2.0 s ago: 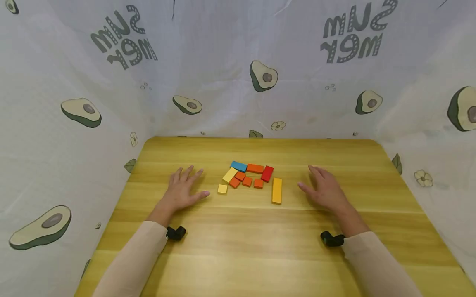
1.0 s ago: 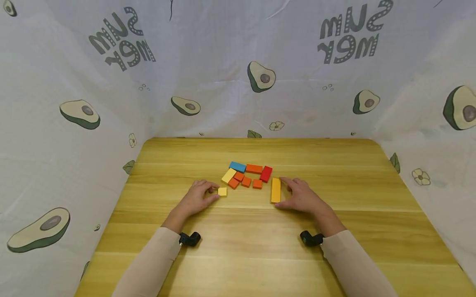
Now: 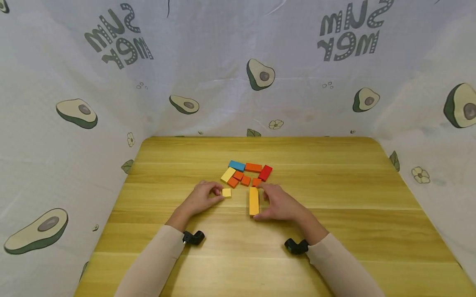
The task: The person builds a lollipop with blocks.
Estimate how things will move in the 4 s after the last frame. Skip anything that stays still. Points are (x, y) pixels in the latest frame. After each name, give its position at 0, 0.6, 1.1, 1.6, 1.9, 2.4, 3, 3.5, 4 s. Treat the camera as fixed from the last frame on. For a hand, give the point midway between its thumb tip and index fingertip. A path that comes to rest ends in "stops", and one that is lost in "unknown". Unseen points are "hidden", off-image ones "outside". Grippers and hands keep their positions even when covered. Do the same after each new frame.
long golden-yellow block: (254, 201) (244, 214) (244, 214) (243, 214) (243, 215) (243, 215) (243, 215) stops
small pale yellow square block: (227, 192) (231, 192) (238, 194) (243, 195) stops
left hand: (232, 195) (236, 195) (244, 196) (248, 196) (249, 196) (249, 196) (254, 206) stops
right hand: (263, 204) (253, 217) (255, 218) (255, 219) (255, 219) (255, 219) (278, 175) (278, 173) (279, 177)

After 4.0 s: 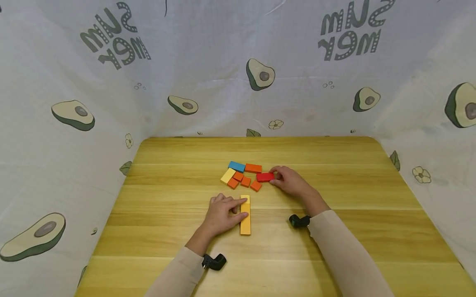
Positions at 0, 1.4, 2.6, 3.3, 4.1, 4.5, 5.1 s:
red rectangular block: (266, 177) (246, 193) stops
right hand: (279, 178) (260, 197) (259, 198) (262, 181) (251, 186) stops

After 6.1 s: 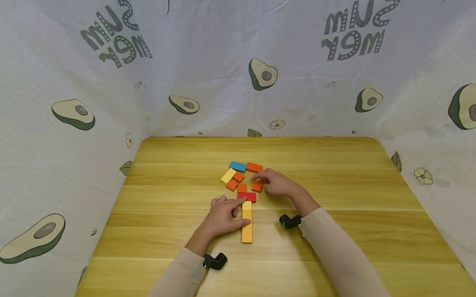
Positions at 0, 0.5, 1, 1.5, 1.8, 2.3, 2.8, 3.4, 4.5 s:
orange rectangular block: (255, 167) (255, 167) (255, 167) (255, 167) (255, 167) (254, 167) (254, 172) (257, 173) (262, 175)
right hand: (268, 184) (268, 188) (263, 187) (261, 188) (261, 188) (265, 179) (264, 169) (266, 176) (271, 177)

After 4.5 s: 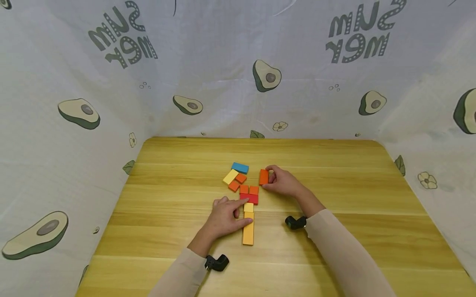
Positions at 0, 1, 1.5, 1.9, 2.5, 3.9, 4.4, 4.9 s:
right hand: (273, 179) (261, 193) (260, 195) (260, 194) (260, 194) (253, 190) (270, 175) (273, 178)

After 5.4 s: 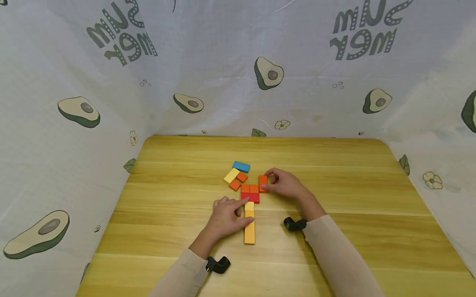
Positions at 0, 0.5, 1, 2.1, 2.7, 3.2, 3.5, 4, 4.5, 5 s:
pale yellow rectangular block: (231, 175) (231, 175) (231, 175) (227, 177) (230, 196) (234, 198) (234, 193) (236, 185) stops
small orange square block: (235, 185) (235, 185) (235, 185) (235, 185) (235, 185) (235, 185) (236, 179) (238, 172) stops
left hand: (261, 211) (261, 211) (259, 207) (238, 176) (239, 198) (243, 201) (244, 194) (246, 185) stops

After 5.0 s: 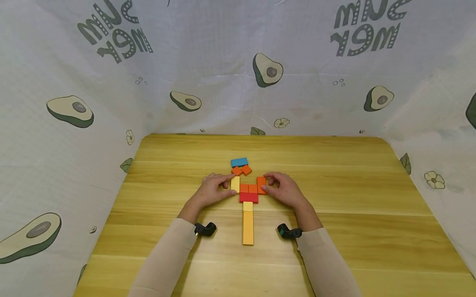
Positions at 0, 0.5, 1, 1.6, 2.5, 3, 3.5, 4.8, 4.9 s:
small orange square block: (247, 170) (247, 170) (247, 170) (247, 170) (247, 171) (252, 179) stops
right hand: (272, 183) (271, 183) (272, 182) (260, 172) (257, 174) (258, 179) (259, 181) (246, 171) (247, 171)

